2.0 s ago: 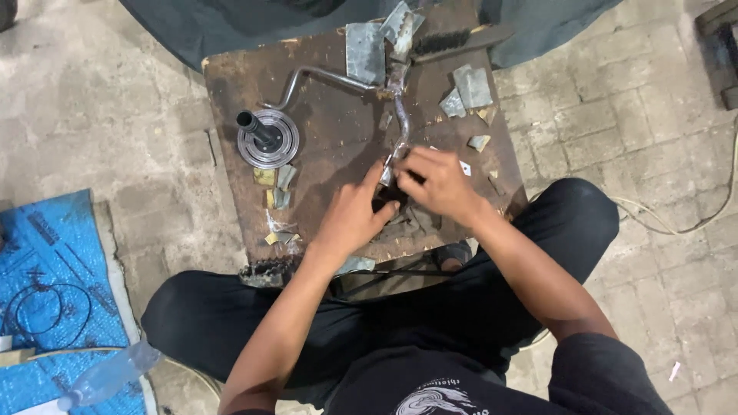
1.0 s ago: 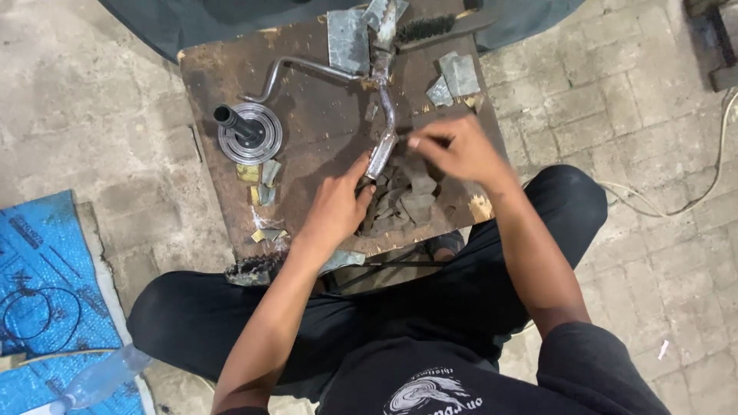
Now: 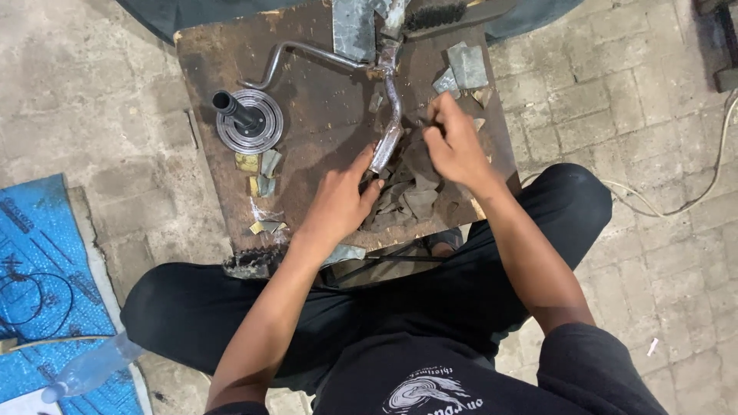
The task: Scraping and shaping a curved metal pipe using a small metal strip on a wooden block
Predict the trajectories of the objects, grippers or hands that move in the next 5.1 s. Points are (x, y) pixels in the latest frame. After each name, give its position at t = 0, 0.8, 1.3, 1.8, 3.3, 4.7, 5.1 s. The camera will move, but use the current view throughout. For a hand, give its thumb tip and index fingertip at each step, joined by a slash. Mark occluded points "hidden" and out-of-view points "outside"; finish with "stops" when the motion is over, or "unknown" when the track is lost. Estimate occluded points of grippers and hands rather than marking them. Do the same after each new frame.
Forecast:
small folded gray strip: (424, 136) (416, 136) (413, 135) (411, 135) (408, 121) hidden hidden
right hand: (428, 131)/(428, 122) (404, 133)/(398, 125) (404, 132)/(401, 122) (396, 135)/(398, 129) (411, 131)/(407, 112) (417, 136)/(411, 122) (416, 143)/(411, 132)

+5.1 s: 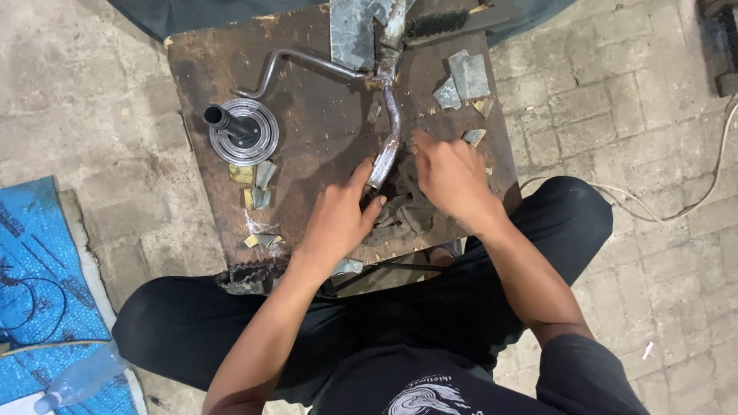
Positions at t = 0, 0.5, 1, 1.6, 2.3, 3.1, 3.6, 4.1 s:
small folded gray strip: hidden hidden hidden hidden hidden (412, 134) (423, 101) hidden
right hand: (417, 159)/(412, 147) (420, 158)/(410, 142) (420, 161)/(411, 145) (415, 158)/(409, 144) (422, 161)/(415, 141) (416, 147)/(407, 131) (421, 104)/(419, 106) (389, 96)/(409, 104)

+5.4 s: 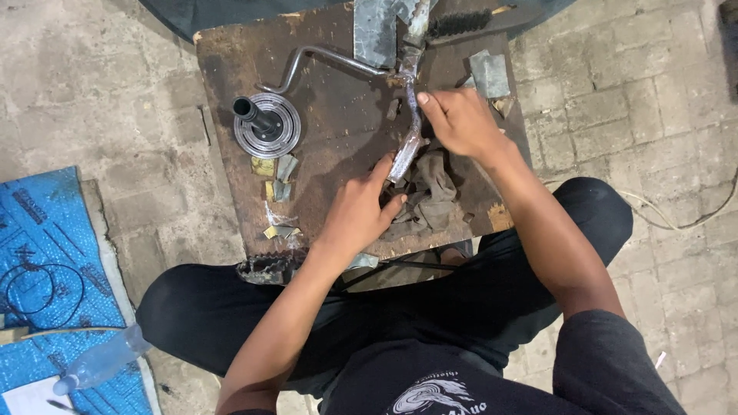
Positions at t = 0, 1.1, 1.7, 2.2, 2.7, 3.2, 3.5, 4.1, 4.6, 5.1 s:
right hand: (423, 96)/(441, 125) (418, 108)/(457, 122) (424, 105)/(449, 130) (421, 98)/(451, 117) (418, 96)/(447, 115) (414, 105)/(448, 131) (414, 112)/(439, 129) (412, 102)/(449, 121) (412, 97)/(452, 116) (412, 96)/(453, 116)

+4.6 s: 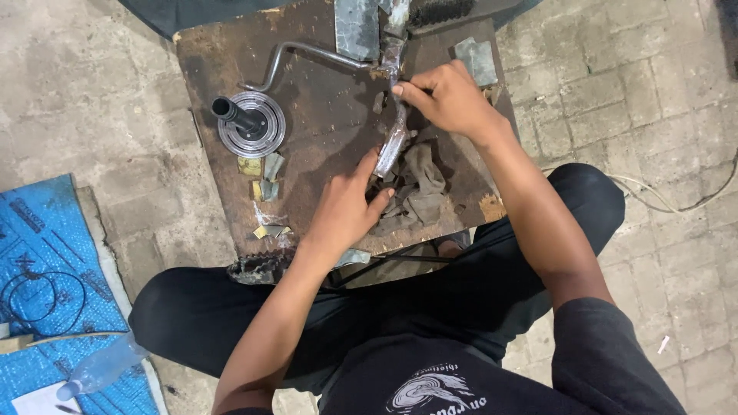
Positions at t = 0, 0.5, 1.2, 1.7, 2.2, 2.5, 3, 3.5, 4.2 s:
right hand: (395, 89)/(437, 107) (395, 88)/(438, 107) (396, 92)/(434, 115) (395, 86)/(435, 103) (393, 91)/(433, 108) (398, 98)/(438, 112) (395, 92)/(434, 107) (392, 85)/(429, 103) (401, 113)/(414, 110)

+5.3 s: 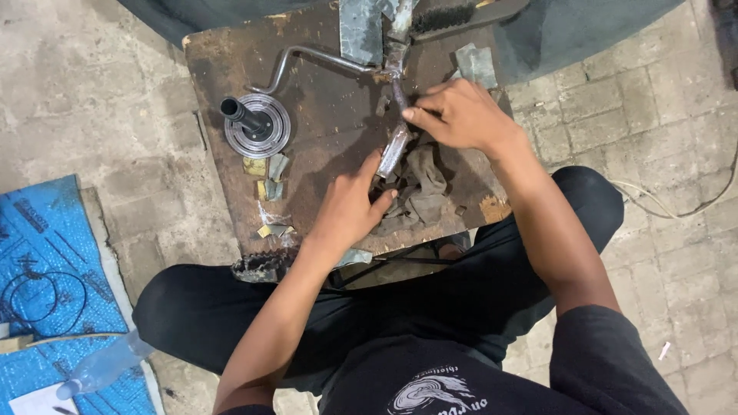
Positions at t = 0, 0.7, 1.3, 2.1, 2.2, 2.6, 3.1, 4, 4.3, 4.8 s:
left hand: (392, 196)/(378, 152) (393, 193)/(378, 151) (394, 193)/(380, 151) (393, 194)/(382, 154) (395, 195)/(383, 155) (395, 197)/(383, 156) (394, 195)/(383, 156) (389, 186)/(381, 154) (389, 192)/(384, 152) (367, 206)/(378, 166)
right hand: (403, 115)/(439, 134) (399, 81)/(434, 102) (403, 104)/(437, 119) (408, 118)/(440, 134) (402, 110)/(436, 133) (404, 91)/(437, 115) (411, 107)/(441, 125) (404, 94)/(438, 118) (413, 130)/(446, 145) (417, 94)/(427, 104)

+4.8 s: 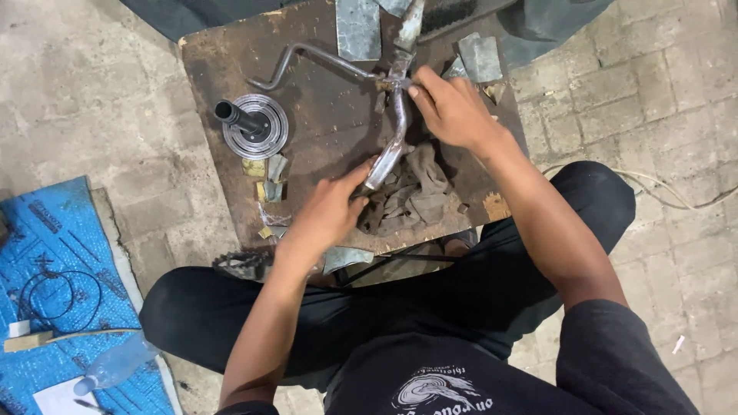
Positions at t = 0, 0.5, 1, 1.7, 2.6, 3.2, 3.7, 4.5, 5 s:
left hand: (362, 207)/(373, 165) (393, 193)/(377, 157) (387, 189)/(376, 156) stops
right hand: (412, 89)/(423, 99) (408, 93)/(414, 112) (405, 125)/(421, 143) (399, 129)/(419, 144) (399, 136)/(420, 152) (403, 136)/(419, 157) (399, 140)/(417, 154) (402, 119)/(417, 142) (407, 113)/(421, 134)

